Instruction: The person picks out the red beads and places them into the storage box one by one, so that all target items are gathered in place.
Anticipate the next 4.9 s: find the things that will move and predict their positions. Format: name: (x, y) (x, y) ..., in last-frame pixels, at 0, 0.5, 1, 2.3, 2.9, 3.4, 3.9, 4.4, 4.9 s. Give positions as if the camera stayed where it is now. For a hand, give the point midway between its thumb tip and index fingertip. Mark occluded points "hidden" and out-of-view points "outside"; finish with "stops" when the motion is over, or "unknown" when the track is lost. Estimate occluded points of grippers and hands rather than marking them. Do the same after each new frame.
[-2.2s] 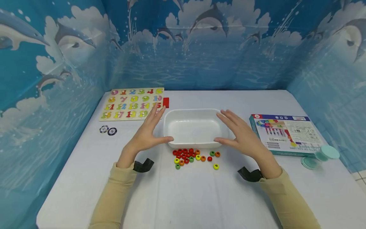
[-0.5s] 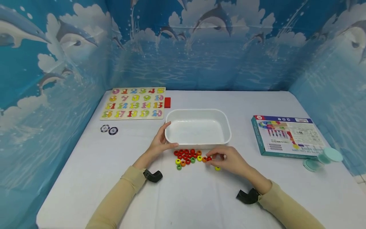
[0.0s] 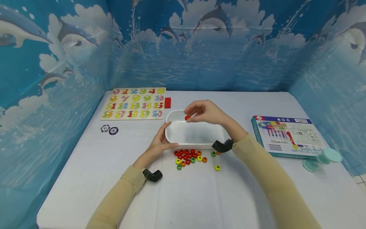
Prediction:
red bead: (187, 118) (176, 124) (178, 128) stops
red bead: (194, 155) (194, 155) (194, 155) (195, 156) (192, 129) (181, 121) (181, 126) stops
right hand: (192, 118) (181, 123) (182, 121) (199, 157) (197, 132) (186, 119) (185, 126) (190, 117) (200, 154)

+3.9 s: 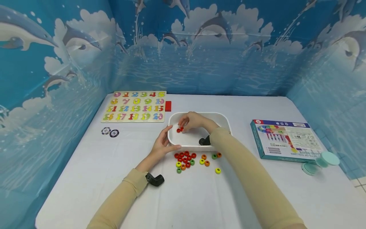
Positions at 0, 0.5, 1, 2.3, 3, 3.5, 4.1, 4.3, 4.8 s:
red bead: (194, 155) (194, 155) (194, 155) (195, 127) (186, 123) (187, 129) stops
right hand: (186, 129) (191, 119) (201, 156) (200, 128) (190, 122) (191, 128) (198, 138) (197, 153) (192, 164)

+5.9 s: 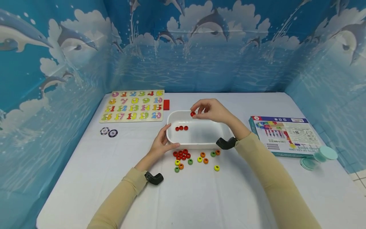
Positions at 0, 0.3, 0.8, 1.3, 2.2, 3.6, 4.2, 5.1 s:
red bead: (193, 114) (191, 111) (190, 125) (190, 128) stops
red bead: (184, 157) (184, 157) (184, 157) (184, 157) (184, 157) (194, 107) (195, 121) (195, 128)
right hand: (198, 114) (197, 111) (195, 125) (196, 122) (191, 158) (200, 108) (200, 120) (198, 115)

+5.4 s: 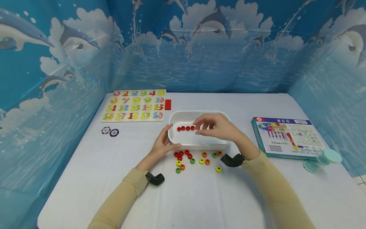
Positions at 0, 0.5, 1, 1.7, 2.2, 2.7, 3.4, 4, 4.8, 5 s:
red bead: (190, 156) (190, 156) (190, 156) (187, 127) (179, 124) (179, 135) stops
right hand: (201, 130) (195, 158) (194, 156) (192, 129) (184, 122) (183, 133) (189, 127) (192, 158) stops

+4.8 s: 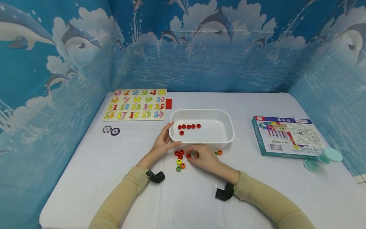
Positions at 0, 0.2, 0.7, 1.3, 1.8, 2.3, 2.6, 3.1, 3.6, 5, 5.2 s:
red bead: (189, 156) (190, 157) (192, 138) (183, 115) (184, 129) (186, 131) stops
red bead: (182, 152) (182, 152) (182, 152) (182, 152) (182, 152) (182, 152) (182, 152) (182, 152) (182, 152) (189, 112) (189, 116)
right hand: (192, 156) (193, 158) (196, 139) (187, 115) (189, 128) (189, 131) (188, 123) (190, 141) (187, 155) (194, 111) (194, 115)

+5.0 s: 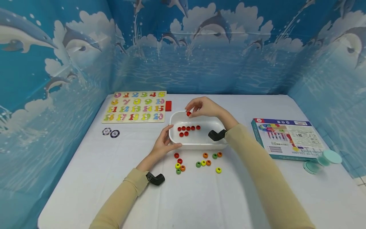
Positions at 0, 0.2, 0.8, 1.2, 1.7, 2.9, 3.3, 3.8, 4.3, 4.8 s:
red bead: (189, 114) (188, 118) (189, 133) stops
red bead: (180, 161) (180, 161) (180, 161) (180, 161) (180, 161) (181, 160) (195, 133) (194, 115) (194, 130) (194, 133)
right hand: (194, 113) (193, 117) (193, 132) (193, 124) (195, 135) (186, 161) (199, 134) (200, 114) (199, 129) (199, 127)

